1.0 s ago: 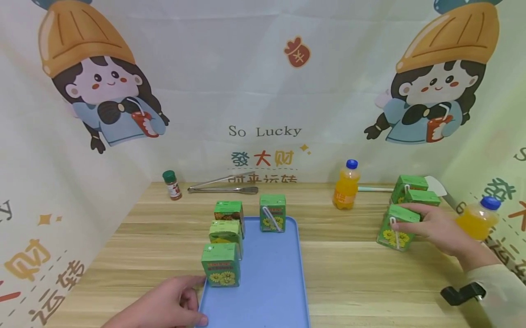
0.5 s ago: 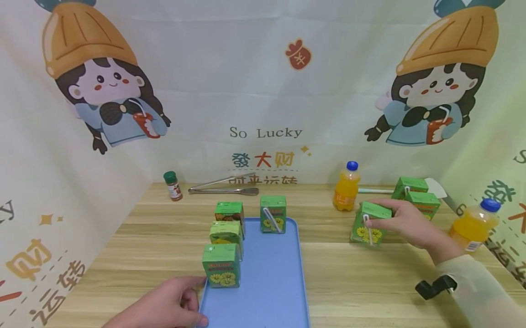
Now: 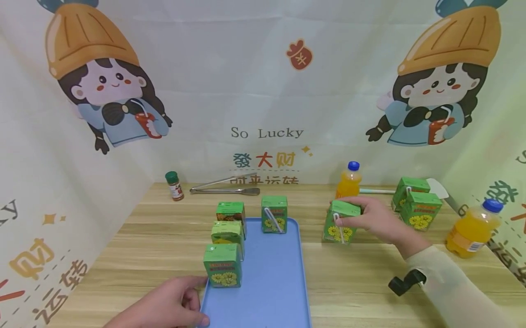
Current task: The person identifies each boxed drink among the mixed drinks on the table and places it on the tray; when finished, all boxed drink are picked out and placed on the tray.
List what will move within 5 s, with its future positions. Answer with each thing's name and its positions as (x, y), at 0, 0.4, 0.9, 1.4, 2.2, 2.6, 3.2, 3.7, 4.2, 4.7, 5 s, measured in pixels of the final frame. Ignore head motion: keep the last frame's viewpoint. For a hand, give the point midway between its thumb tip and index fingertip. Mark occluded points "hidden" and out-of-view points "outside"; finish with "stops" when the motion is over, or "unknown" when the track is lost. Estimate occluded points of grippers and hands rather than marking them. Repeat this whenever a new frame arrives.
green drink carton: (341, 222) (323, 223) (304, 226) (288, 232) (275, 233) stops
right hand: (324, 209) (306, 210) (287, 213) (272, 219) (258, 220) (257, 221) (258, 221) (261, 221) (271, 221) (282, 219) (291, 217)

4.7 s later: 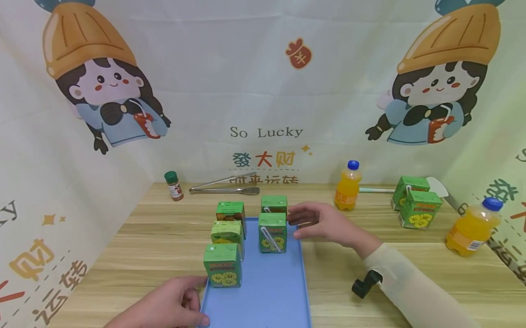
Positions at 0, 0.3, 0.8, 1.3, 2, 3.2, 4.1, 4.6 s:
right hand: (282, 219) (291, 217) (310, 215) (333, 208) (359, 199) (380, 195) (384, 196) (388, 196)

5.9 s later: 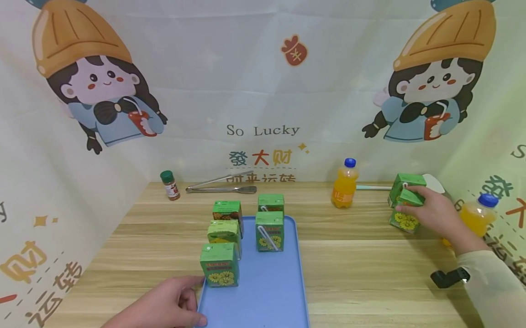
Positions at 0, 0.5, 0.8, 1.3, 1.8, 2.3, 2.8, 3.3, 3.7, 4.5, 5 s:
green drink carton: (408, 211) (408, 212) (404, 211) (401, 210) (400, 211) (387, 211) (370, 215) (354, 220) (336, 226) (301, 237) (298, 243)
right hand: (387, 194) (389, 196) (385, 194) (381, 196) (381, 196) (367, 196) (350, 200) (335, 209) (318, 213) (283, 226) (280, 230)

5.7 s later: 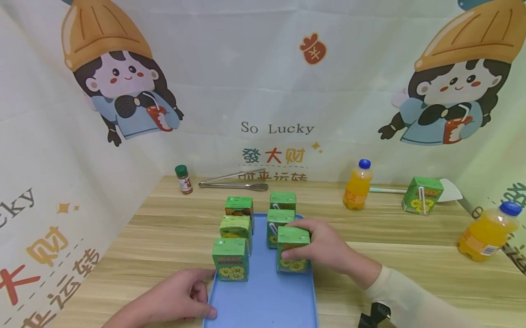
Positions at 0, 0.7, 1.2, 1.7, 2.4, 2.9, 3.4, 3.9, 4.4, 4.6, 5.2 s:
green drink carton: (293, 250) (280, 250) stops
right hand: (274, 237) (263, 238) (263, 238) (266, 237) (290, 235) (314, 222) (332, 212) (349, 200) (369, 187) (373, 185) (389, 181)

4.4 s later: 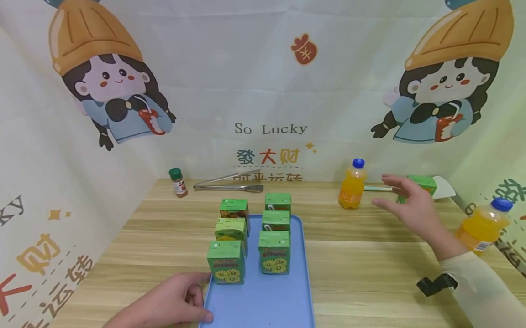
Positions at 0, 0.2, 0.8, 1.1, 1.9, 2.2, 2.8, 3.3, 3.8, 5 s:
green drink carton: (422, 185) (422, 185) (422, 185) (422, 185) (412, 193) (412, 193) stops
right hand: (363, 186) (368, 184) (383, 179) (390, 177) (392, 176) (394, 178) (396, 178) (397, 180) (397, 183) (395, 187)

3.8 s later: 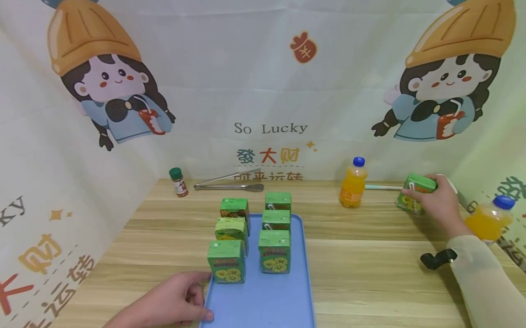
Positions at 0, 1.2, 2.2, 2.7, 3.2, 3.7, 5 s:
green drink carton: (416, 195) (413, 196) (384, 199) (372, 198) (351, 206) (332, 220) (305, 266)
right hand: (398, 181) (396, 185) (369, 189) (357, 190) (337, 197) (320, 214) (294, 254)

